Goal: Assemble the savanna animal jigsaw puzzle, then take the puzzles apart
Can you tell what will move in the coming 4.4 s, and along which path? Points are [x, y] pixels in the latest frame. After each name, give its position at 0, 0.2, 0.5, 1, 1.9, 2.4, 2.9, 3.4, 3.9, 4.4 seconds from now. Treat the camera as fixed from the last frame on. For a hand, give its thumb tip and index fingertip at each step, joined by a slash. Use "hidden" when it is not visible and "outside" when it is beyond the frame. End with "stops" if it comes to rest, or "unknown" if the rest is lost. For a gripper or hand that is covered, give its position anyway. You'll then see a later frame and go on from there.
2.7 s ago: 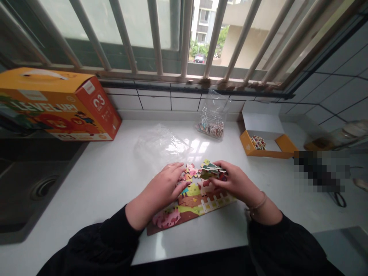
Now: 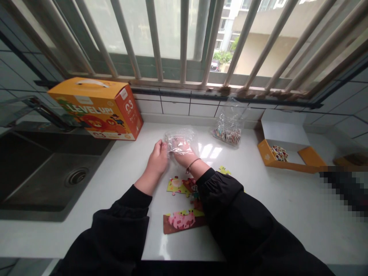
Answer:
stack of blue-backed puzzle pieces: [177, 143] [173, 143] stops
bunch of cow-pattern puzzle pieces: [225, 192] [225, 192] [225, 192] [226, 187] [237, 179] [232, 174] [230, 166] [215, 173] stops
left hand: [166, 143]/[165, 140] [162, 142]/[163, 141] [159, 147]/[161, 146] [195, 185]/[192, 184] [192, 189]/[188, 184] [192, 189]/[188, 184] [191, 189]/[188, 184] [211, 189]/[209, 180] [211, 186]/[206, 185] [210, 186]/[208, 183]
right hand: [169, 148]/[164, 143] [174, 161]/[167, 154] [210, 166]/[209, 169] [222, 179]/[223, 170] [232, 161]/[235, 157] [235, 157]/[239, 154] [236, 155]/[241, 153] [222, 160]/[221, 157] [216, 172]/[214, 161] [219, 166]/[219, 159]

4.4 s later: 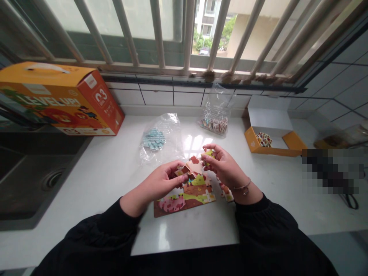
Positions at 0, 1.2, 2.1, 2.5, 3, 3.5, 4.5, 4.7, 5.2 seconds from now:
bunch of cow-pattern puzzle pieces: [194, 166] [191, 164] [176, 163] [174, 160] [173, 159] [171, 158] [196, 163] [194, 166] [203, 157]
yellow-green puzzle pieces: [168, 178] [168, 178] [168, 178] [168, 178] [168, 178] [168, 178] [171, 180] [170, 177] [177, 166]
left hand: [192, 178]/[191, 175] [185, 164]/[185, 169] [177, 165]/[176, 160] [174, 161]/[173, 157] [173, 160]/[171, 156] [172, 159]/[170, 155] [166, 185]/[165, 177] [167, 180]/[164, 178] [186, 158]/[181, 156]
right hand: [201, 156]/[203, 149] [198, 159]/[195, 153] [208, 161]/[213, 159] [194, 165]/[198, 154] [193, 169]/[196, 159] [186, 180]/[187, 170] [187, 168]/[192, 166] [185, 172]/[190, 169] [194, 159]/[196, 156]

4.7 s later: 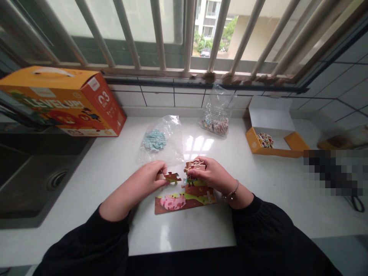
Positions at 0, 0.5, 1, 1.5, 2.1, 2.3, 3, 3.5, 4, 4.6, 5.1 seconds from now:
jigsaw section with pink pig: [190, 196] [190, 196] [190, 196] [198, 193] [195, 193] [195, 193] [195, 180] [190, 182] [194, 183] [194, 182] [195, 174]
bunch of cow-pattern puzzle pieces: [195, 167] [204, 158] [200, 159] [231, 181] [231, 174] [235, 179] [234, 174] [204, 162] [206, 161] [210, 166] [215, 163]
yellow-green puzzle pieces: [171, 178] [178, 166] hidden hidden hidden hidden hidden hidden hidden hidden hidden
puzzle corner with white fence: [229, 196] [229, 196] [229, 196] [229, 196] [229, 196] [231, 199] [223, 185] hidden hidden hidden hidden
left hand: [168, 181]/[165, 178] [187, 159]/[182, 157] [192, 156]/[195, 147] [201, 205]/[198, 180] [196, 191]/[194, 179] [196, 189]/[197, 177] [200, 192]/[201, 174] [192, 162]/[191, 164] [196, 169]/[192, 153] [192, 184]/[188, 168] [197, 165]/[191, 166]
right hand: [186, 172]/[191, 170] [195, 160]/[197, 157] [192, 166]/[195, 157] [231, 199]/[223, 173] [228, 184]/[231, 173] [231, 193]/[226, 176] [226, 184]/[233, 172] [200, 160]/[196, 158] [199, 163]/[201, 158] [201, 175]/[208, 171] [206, 163]/[206, 160]

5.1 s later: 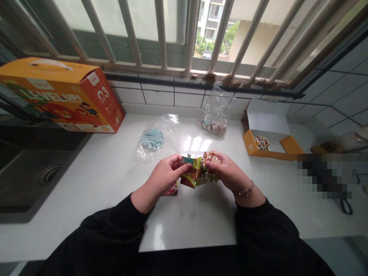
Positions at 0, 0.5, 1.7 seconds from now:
left hand: [194, 164]/[188, 165] [190, 161]/[188, 161] [190, 172]/[194, 172]

